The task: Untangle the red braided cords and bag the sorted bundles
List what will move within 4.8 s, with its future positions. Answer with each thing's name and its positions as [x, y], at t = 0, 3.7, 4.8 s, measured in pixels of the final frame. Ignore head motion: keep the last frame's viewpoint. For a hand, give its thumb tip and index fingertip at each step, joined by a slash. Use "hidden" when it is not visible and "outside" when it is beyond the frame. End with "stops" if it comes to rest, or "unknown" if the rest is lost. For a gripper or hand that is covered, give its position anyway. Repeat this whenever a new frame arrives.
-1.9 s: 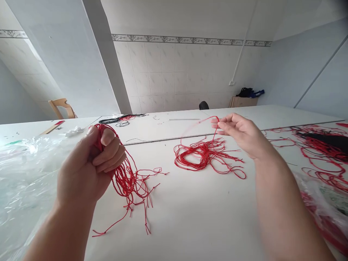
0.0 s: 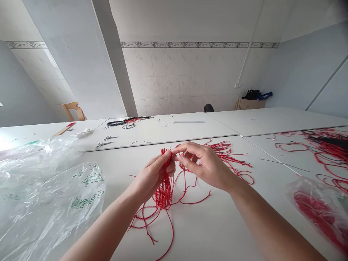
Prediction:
bundle of red braided cords: [164, 190] [169, 211] [166, 207]
left hand: [171, 151]/[176, 163] [172, 186]/[176, 182] [175, 178]/[182, 179]
right hand: [178, 157]/[170, 155] outside [178, 167]/[184, 181]

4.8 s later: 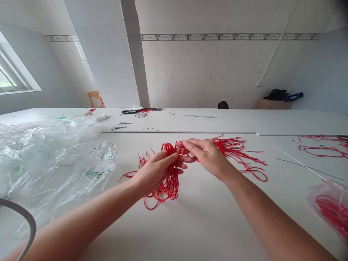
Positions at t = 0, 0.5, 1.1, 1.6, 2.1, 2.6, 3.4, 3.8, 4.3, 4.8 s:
left hand: [179, 153]/[186, 155] [177, 149]/[186, 152] [175, 147]/[181, 150] [177, 148]/[186, 151] [177, 153]/[183, 162] [174, 151]/[182, 159] [171, 149]/[179, 158] [177, 152]/[178, 166] [174, 147]/[185, 144] [172, 145]/[182, 137]
right hand: [183, 141]/[188, 156] [182, 136]/[178, 153] [188, 133]/[184, 143] [191, 134]/[194, 144] [176, 143]/[188, 157] [189, 132]/[178, 143] [187, 139]/[179, 138] [175, 143]/[180, 155] [196, 135]/[196, 140] [171, 151]/[181, 157]

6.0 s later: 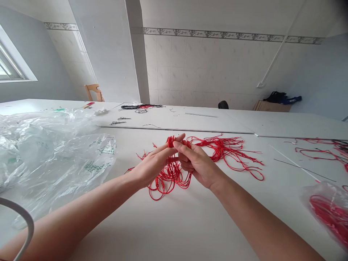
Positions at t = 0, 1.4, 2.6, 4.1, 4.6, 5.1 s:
bundle of red braided cords: [172, 171] [174, 170] [177, 172] [157, 151] [158, 157] [158, 163]
single red braided cord: [250, 169] [250, 169] [250, 169] [250, 169] [244, 164] [279, 130]
left hand: [179, 147]/[185, 135] [181, 148]/[190, 159] [187, 156]/[184, 174] [146, 117]/[142, 122] unknown
right hand: [172, 143]/[187, 155] [190, 136]/[193, 145] [176, 144]/[184, 158] [217, 145]/[224, 151] [250, 176]/[252, 171] [291, 105]/[296, 112]

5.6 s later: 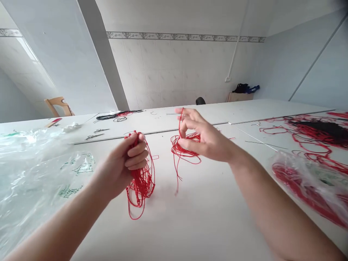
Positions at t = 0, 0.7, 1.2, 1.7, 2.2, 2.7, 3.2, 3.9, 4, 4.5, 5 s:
bundle of red braided cords: [140, 178] [149, 180] [151, 180] [152, 180] [149, 179] [150, 178] [148, 177] [152, 175] stops
single red braided cord: [180, 145] [166, 169] hidden hidden hidden hidden hidden hidden hidden hidden hidden
left hand: [141, 136]/[142, 142] [156, 145]/[163, 147] [153, 143]/[160, 150] [152, 142]/[161, 139] [149, 141]/[159, 137] [147, 138]/[157, 137] [148, 139]/[155, 137] [145, 140]/[158, 136] [145, 140]/[159, 136] [153, 147]/[162, 138] [151, 143]/[161, 138]
right hand: [181, 143]/[188, 143] [159, 144]/[161, 141] [156, 148]/[165, 149] [156, 162]/[160, 159] [149, 163]/[153, 169] [153, 166]/[167, 171] [148, 173]/[156, 174] [152, 159]/[155, 165] [152, 158]/[155, 165] [153, 153]/[153, 160] [152, 156]/[153, 162]

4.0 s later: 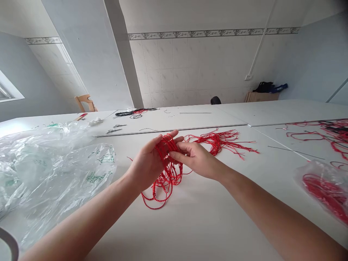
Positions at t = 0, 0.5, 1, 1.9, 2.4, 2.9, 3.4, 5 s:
bundle of red braided cords: [169, 170] [168, 169] [169, 168] [170, 170] [168, 170] [162, 169] [159, 160] [183, 128]
left hand: [163, 135]/[176, 133] [171, 143]/[179, 134] [169, 138]/[179, 134] [167, 138]/[180, 136] [160, 133]/[175, 132] [163, 133]/[167, 137] [148, 133]/[145, 132] [165, 142]/[175, 131]
right hand: [170, 153]/[171, 160] [171, 148]/[170, 155] [170, 151]/[170, 157] [168, 148]/[169, 157] [168, 150]/[165, 157] [158, 159]/[164, 166] [166, 151]/[175, 166] [178, 94]/[184, 117]

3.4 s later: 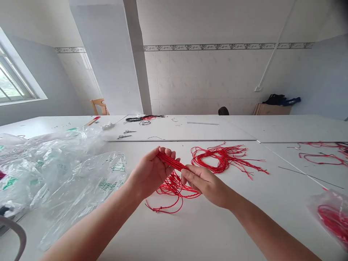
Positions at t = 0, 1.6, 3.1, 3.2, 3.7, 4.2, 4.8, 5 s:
bundle of red braided cords: [173, 178] [204, 163] [191, 165] [190, 168] [187, 176] [188, 178] stops
left hand: [163, 149]/[162, 150] [179, 161]/[187, 148] [177, 160]/[172, 168] [176, 163]/[168, 169] [164, 170]/[154, 172] [181, 182]/[180, 166] [178, 179]/[176, 181] [176, 183]/[173, 183]
right hand: [181, 172]/[188, 185] [201, 131]/[204, 150] [224, 148]/[228, 158] [223, 150]/[226, 159] [220, 156]/[224, 164] stops

